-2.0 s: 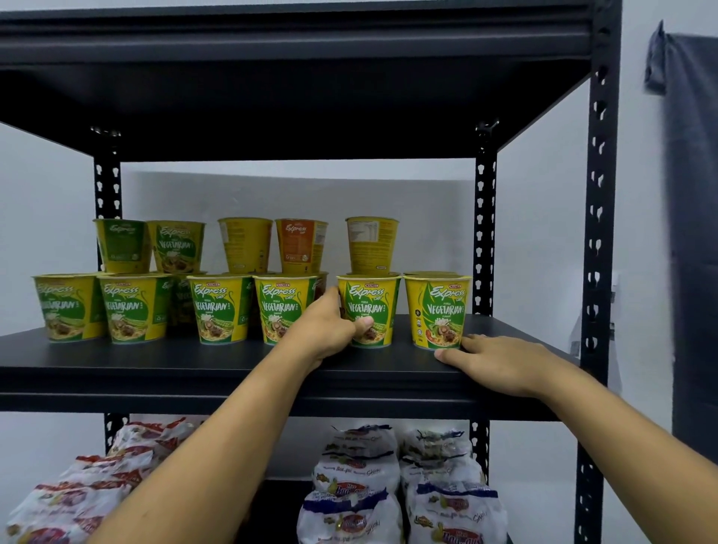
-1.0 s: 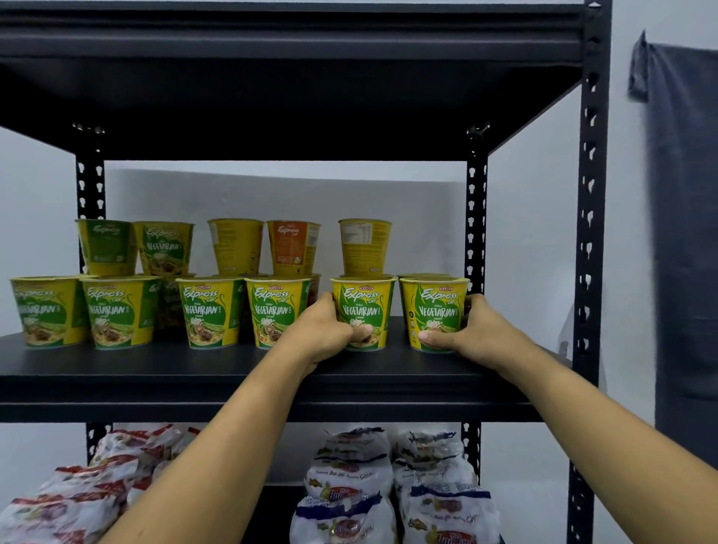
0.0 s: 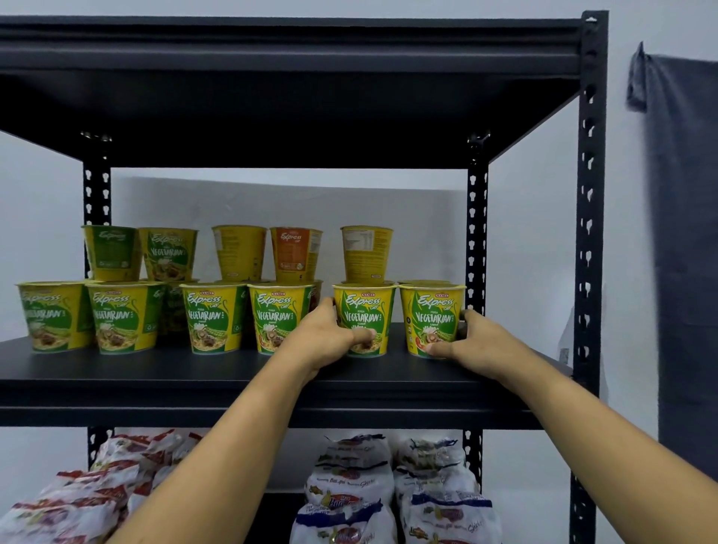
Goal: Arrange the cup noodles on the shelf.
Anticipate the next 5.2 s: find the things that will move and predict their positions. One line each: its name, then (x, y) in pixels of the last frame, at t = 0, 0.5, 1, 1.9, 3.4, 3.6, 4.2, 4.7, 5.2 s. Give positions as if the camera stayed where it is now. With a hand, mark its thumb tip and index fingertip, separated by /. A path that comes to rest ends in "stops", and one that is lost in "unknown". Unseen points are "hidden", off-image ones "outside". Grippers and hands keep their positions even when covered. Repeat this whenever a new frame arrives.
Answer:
yellow-green vegetarian noodle cup: (363, 320) (361, 314) (360, 247) (426, 253) (484, 252) stops
yellow-green vegetarian noodle cup: (432, 321) (431, 321) (428, 321) (430, 323) (486, 319) stops
left hand: (378, 332)/(355, 308) (373, 322)/(350, 299) (373, 256)/(352, 238) (436, 257)/(413, 243) (499, 319)/(482, 308) (503, 318)/(485, 309) (453, 355)/(443, 333) (339, 364)/(339, 359) (228, 362)/(236, 360)
right hand: (424, 349)/(442, 322) (424, 349)/(445, 319) (419, 348)/(443, 315) (420, 347)/(442, 314) (480, 356)/(503, 387) (480, 356)/(503, 387) (473, 359)/(486, 375) (367, 359)/(371, 350) (285, 356)/(308, 340)

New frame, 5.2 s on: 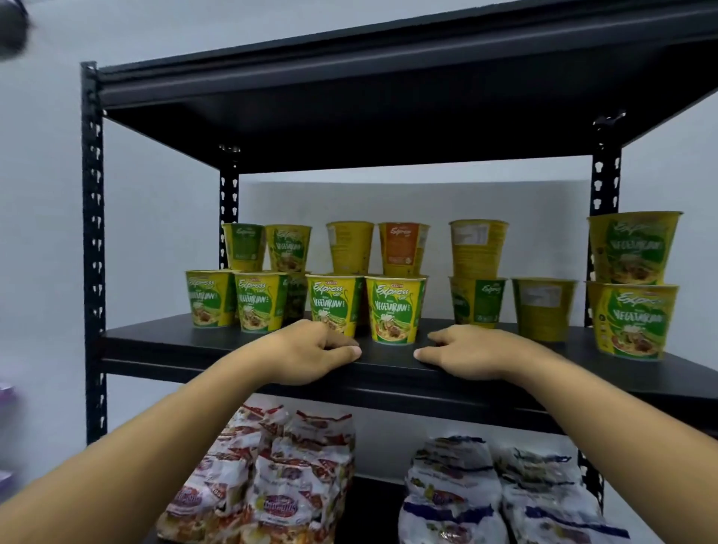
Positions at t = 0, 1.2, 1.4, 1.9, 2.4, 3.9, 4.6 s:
yellow-green vegetarian noodle cup: (333, 304) (331, 280) (341, 238) (391, 245) (389, 244) (629, 241) (638, 242)
yellow-green vegetarian noodle cup: (395, 310) (390, 310) (389, 310) (389, 311) (389, 312) (628, 333) (637, 333)
left hand: (359, 347)/(360, 346) (342, 269)/(322, 246) (353, 227)/(331, 206) (402, 235)/(381, 215) (377, 281)/(346, 235) (536, 364)/(518, 353) (535, 363)/(520, 360)
right hand: (410, 345)/(424, 332) (378, 313)/(409, 289) (377, 312)/(410, 287) (375, 311)/(407, 284) (376, 313)/(414, 279) (609, 343)/(648, 326) (641, 348)/(697, 322)

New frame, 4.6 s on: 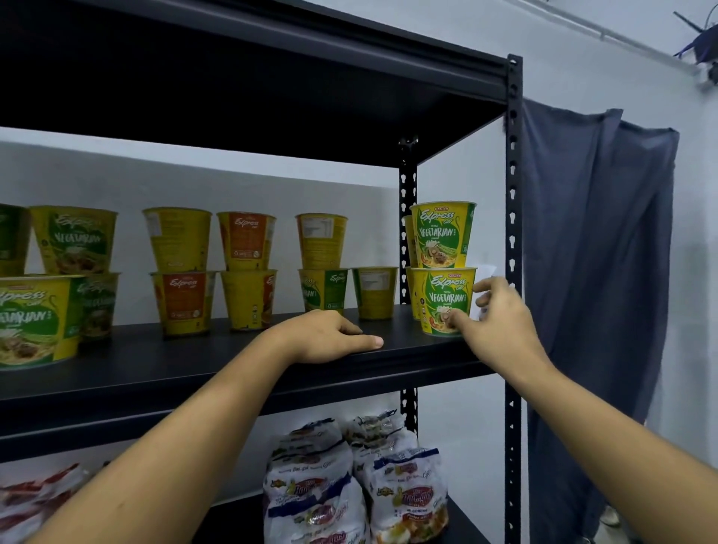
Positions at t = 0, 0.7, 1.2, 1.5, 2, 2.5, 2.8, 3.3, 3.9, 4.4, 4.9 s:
yellow-green vegetarian noodle cup: outside outside outside outside outside outside outside outside outside (31, 232) (56, 232)
left hand: (385, 336)/(369, 337) (292, 346)/(285, 348) (97, 366)/(98, 372) outside/(2, 382) outside outside outside outside outside (2, 223)/outside outside
right hand: (447, 311)/(474, 289) (310, 340)/(314, 340) (128, 361)/(143, 355) (36, 370)/(76, 359) (1, 371)/(42, 355) (2, 334)/(94, 306) outside/(51, 299) outside/(61, 296) outside/(64, 289) outside/(63, 290) outside/(74, 291)

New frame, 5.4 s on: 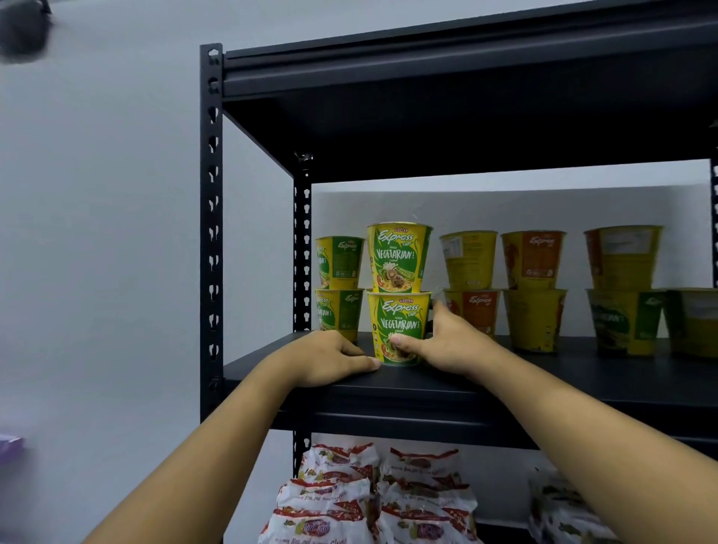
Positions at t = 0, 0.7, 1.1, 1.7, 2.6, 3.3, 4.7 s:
yellow-green vegetarian noodle cup: (398, 258) (551, 251) outside outside outside outside outside
yellow-green vegetarian noodle cup: (398, 329) (557, 338) outside outside outside outside outside
left hand: (381, 357)/(372, 362) (522, 371)/(506, 367) (690, 379)/(645, 371) (695, 377)/(661, 371) outside outside (418, 365)/(397, 361)
right hand: (392, 335)/(413, 303) (547, 346)/(563, 311) (712, 351)/outside outside outside outside (463, 371)/(449, 361)

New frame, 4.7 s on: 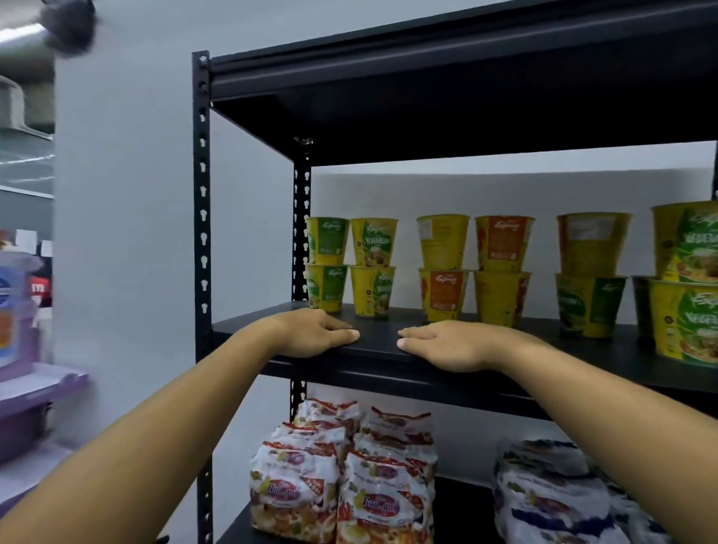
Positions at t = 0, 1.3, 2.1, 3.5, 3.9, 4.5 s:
yellow-green vegetarian noodle cup: (326, 288) (330, 290) (319, 295) (334, 301) stops
left hand: (362, 330)/(355, 328) (330, 277)/(311, 261) (319, 279)/(305, 272) (313, 318)/(315, 291) stops
right hand: (395, 337)/(397, 330) (320, 328)/(326, 320) (319, 327)/(330, 318) (339, 314)/(345, 292) (318, 238)/(355, 237) (302, 242)/(334, 238)

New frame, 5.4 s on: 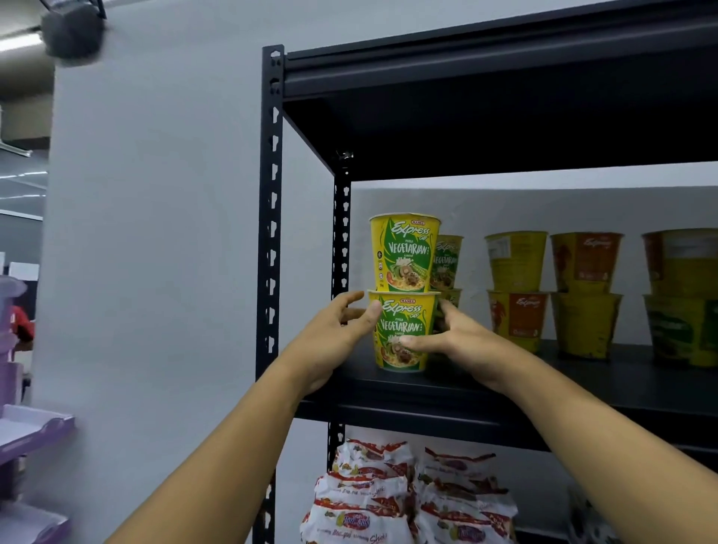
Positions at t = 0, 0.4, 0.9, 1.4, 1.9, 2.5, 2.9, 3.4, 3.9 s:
yellow-green vegetarian noodle cup: (405, 252) (405, 253) (405, 253) (407, 253) (407, 253) (407, 253) (403, 253) (388, 256) (380, 259)
yellow-green vegetarian noodle cup: (403, 331) (403, 331) (406, 331) (406, 331) (407, 331) (406, 332) (402, 331) (386, 325) (377, 316)
left hand: (382, 299)/(368, 287) (398, 255)/(384, 254) (401, 261)/(397, 261) (399, 260)/(399, 262) (406, 267)/(398, 261) (406, 305)/(392, 285) (411, 331)/(396, 300) (394, 324)/(379, 303) (383, 319)/(368, 303)
right hand: (396, 343)/(408, 301) (399, 347)/(411, 307) (400, 344)/(413, 302) (401, 344)/(413, 303) (399, 349)/(414, 304) (402, 354)/(409, 315) (407, 361)/(407, 327) (412, 359)/(418, 346) (414, 361)/(417, 352)

